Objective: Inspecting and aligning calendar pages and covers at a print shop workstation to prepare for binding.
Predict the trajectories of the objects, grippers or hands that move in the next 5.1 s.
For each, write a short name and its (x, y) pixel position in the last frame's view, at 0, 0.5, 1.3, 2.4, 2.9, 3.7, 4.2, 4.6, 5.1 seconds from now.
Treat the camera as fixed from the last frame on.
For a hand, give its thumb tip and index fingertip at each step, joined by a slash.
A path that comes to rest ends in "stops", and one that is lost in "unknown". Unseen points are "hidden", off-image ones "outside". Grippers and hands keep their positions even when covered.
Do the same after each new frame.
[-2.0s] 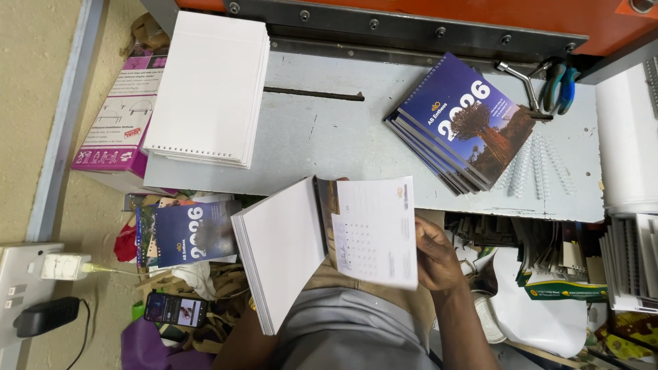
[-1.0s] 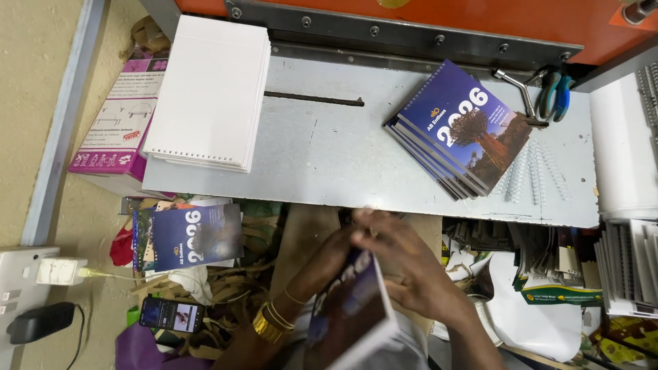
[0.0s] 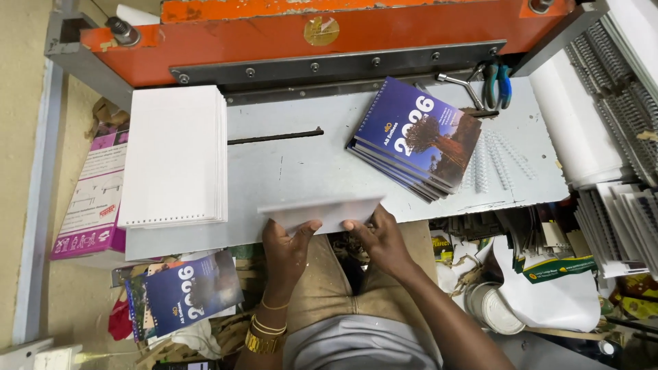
2026 calendar page set: (322, 214) (317, 199) (311, 201) (302, 204) (305, 201) (309, 200) (304, 198) stops
white punched backing card: (171, 156) (171, 156) (171, 156) (171, 156) (171, 156) (171, 156) (166, 153) (186, 195) (328, 285)
white wire binding coil: (514, 156) (514, 156) (529, 149) (298, 258) (318, 254) (321, 252) stops
left hand: (316, 220)/(304, 216) (301, 253)/(310, 257) (294, 253)/(310, 265) (295, 272)/(302, 267) (293, 260)/(299, 262) (295, 246)/(304, 260) (223, 233)/(195, 217) (192, 261)/(192, 263) (225, 286)/(220, 282)
right hand: (349, 221)/(349, 208) (352, 227)/(346, 216) (538, 166)/(540, 150) (313, 263)/(296, 249) (315, 293)/(313, 285) (338, 243)/(335, 246) (354, 274)/(345, 280) (347, 295)/(339, 293) (346, 251)/(334, 213)

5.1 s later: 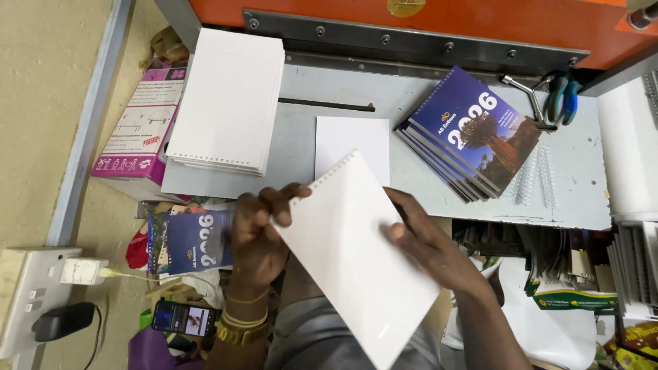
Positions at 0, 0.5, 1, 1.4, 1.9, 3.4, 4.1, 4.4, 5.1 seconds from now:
2026 calendar page set: (353, 154) (353, 154) (353, 154) (353, 154) (353, 154) (350, 167) (355, 169) (359, 170) (389, 207)
white punched backing card: (360, 257) (359, 285) (368, 292) (366, 292) (358, 305) (356, 294) (360, 292) (362, 290) (374, 279)
white wire binding coil: (355, 221) (355, 221) (355, 221) (355, 221) (355, 221) (352, 219) (358, 218) (360, 219) (387, 247)
left hand: (274, 230)/(268, 225) (313, 232)/(326, 203) (338, 241)/(340, 216) (341, 234)/(339, 222) (321, 240)/(339, 232) (316, 215)/(321, 212) (324, 214)/(335, 205) (325, 219)/(329, 194) (374, 258)/(377, 246)
right hand: (395, 224)/(382, 189) (393, 251)/(413, 211) (408, 258)/(429, 232) (407, 249)/(417, 225) (391, 258)/(397, 235) (383, 243)/(393, 225) (393, 235)/(396, 217) (397, 227)/(386, 222) (402, 269)/(420, 237)

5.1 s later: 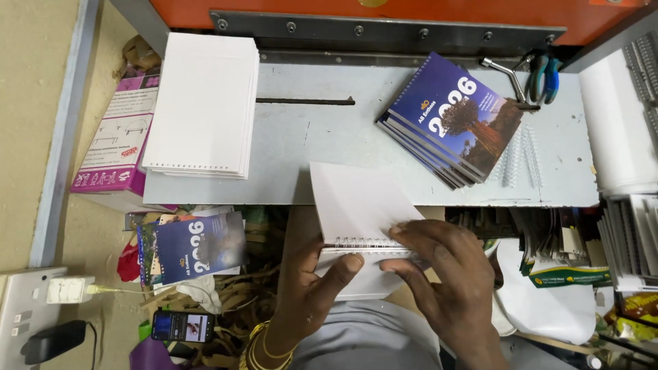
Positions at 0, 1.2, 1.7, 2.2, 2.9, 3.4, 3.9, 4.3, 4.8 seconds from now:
2026 calendar page set: (365, 203) (507, 326) hidden hidden hidden hidden hidden hidden hidden
2026 calendar page set: (455, 115) (455, 115) (455, 115) (455, 115) (457, 106) stops
white punched backing card: (362, 275) (457, 247) hidden hidden hidden hidden hidden hidden hidden
white wire binding coil: (366, 245) outside hidden hidden hidden hidden hidden hidden hidden
left hand: (355, 256)/(359, 243) outside (420, 293)/(432, 289) (406, 286)/(413, 282) (388, 276)/(398, 268) (394, 279)/(398, 273) (389, 280)/(394, 273) stops
right hand: (386, 265)/(402, 231) outside unknown

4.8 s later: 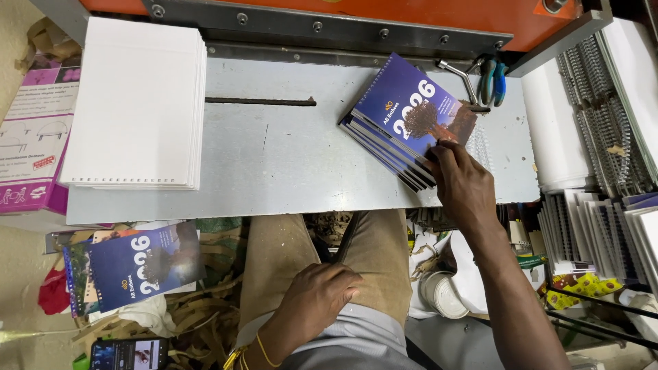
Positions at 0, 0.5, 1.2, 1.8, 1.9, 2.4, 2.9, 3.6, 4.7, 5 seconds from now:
2026 calendar page set: (415, 110) (414, 110) (414, 111) (415, 110) (415, 110) (402, 83) (330, 176) (343, 212) (325, 261) (307, 265)
left hand: (354, 292)/(359, 283) (353, 295)/(358, 285) (353, 295)/(357, 285) (353, 296)/(357, 286) (353, 296)/(358, 287) (386, 192)/(402, 167) (300, 185)/(294, 176) (299, 208)/(313, 206) (265, 220)/(280, 211) (276, 229)/(282, 244)
right hand: (427, 161)/(434, 149) (424, 162)/(433, 150) (425, 161)/(432, 151) (432, 162)/(433, 149) (435, 165)/(430, 148) (469, 105)/(460, 92) (376, 183)/(410, 115) (399, 216)/(397, 226) (370, 238)/(374, 261) (366, 234)/(349, 247)

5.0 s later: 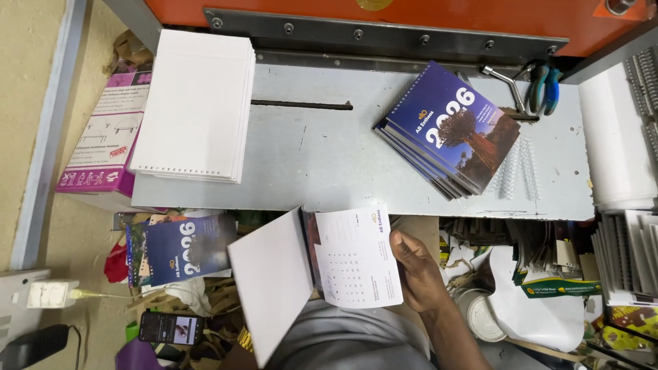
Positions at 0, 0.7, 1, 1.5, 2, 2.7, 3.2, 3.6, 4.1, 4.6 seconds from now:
2026 calendar page set: (334, 262) (345, 253) (336, 255) (332, 259) (330, 263) (318, 292) (373, 227) (353, 194) (330, 163) (335, 181)
left hand: (308, 226)/(312, 240) (299, 239)/(297, 245) (286, 238)/(285, 242) (290, 239)/(292, 241) (312, 244)/(320, 243) (318, 252)/(333, 243) (287, 222)/(345, 201) (342, 192)/(337, 185) (334, 176)/(324, 171) (314, 231)/(322, 243)
right hand: (394, 237)/(377, 248) (398, 226)/(377, 226) (397, 227)/(375, 226) (397, 229)/(376, 233) (392, 236)/(367, 218) (355, 285)/(356, 227) (395, 235)/(387, 223) (372, 196)/(370, 185) (374, 204)/(369, 192) (369, 214)/(361, 217)

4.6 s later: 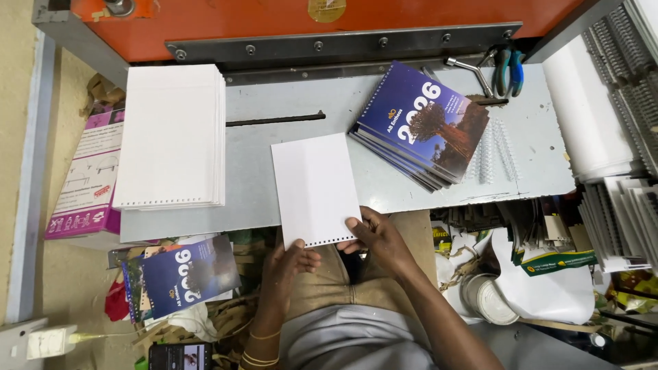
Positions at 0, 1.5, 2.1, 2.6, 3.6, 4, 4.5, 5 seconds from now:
white wire binding coil: (505, 151) (509, 144) (529, 136) (526, 147) (315, 264) (298, 243) (317, 245) (319, 243)
white wire binding coil: (510, 151) (512, 143) (531, 133) (535, 127) (506, 144) stops
left hand: (301, 242)/(312, 253) (245, 250)/(269, 249) (244, 251)/(266, 250) (238, 261)/(257, 259) (306, 273)/(314, 266) (291, 260)/(296, 254) (291, 247)/(295, 254) (293, 245)/(295, 246)
right hand: (351, 219)/(346, 222) (516, 150)/(526, 149) (529, 147)/(538, 139) (521, 156)/(526, 147) (327, 273)/(318, 257) (308, 250)/(297, 238) (302, 279)/(301, 275) (339, 244)/(341, 245)

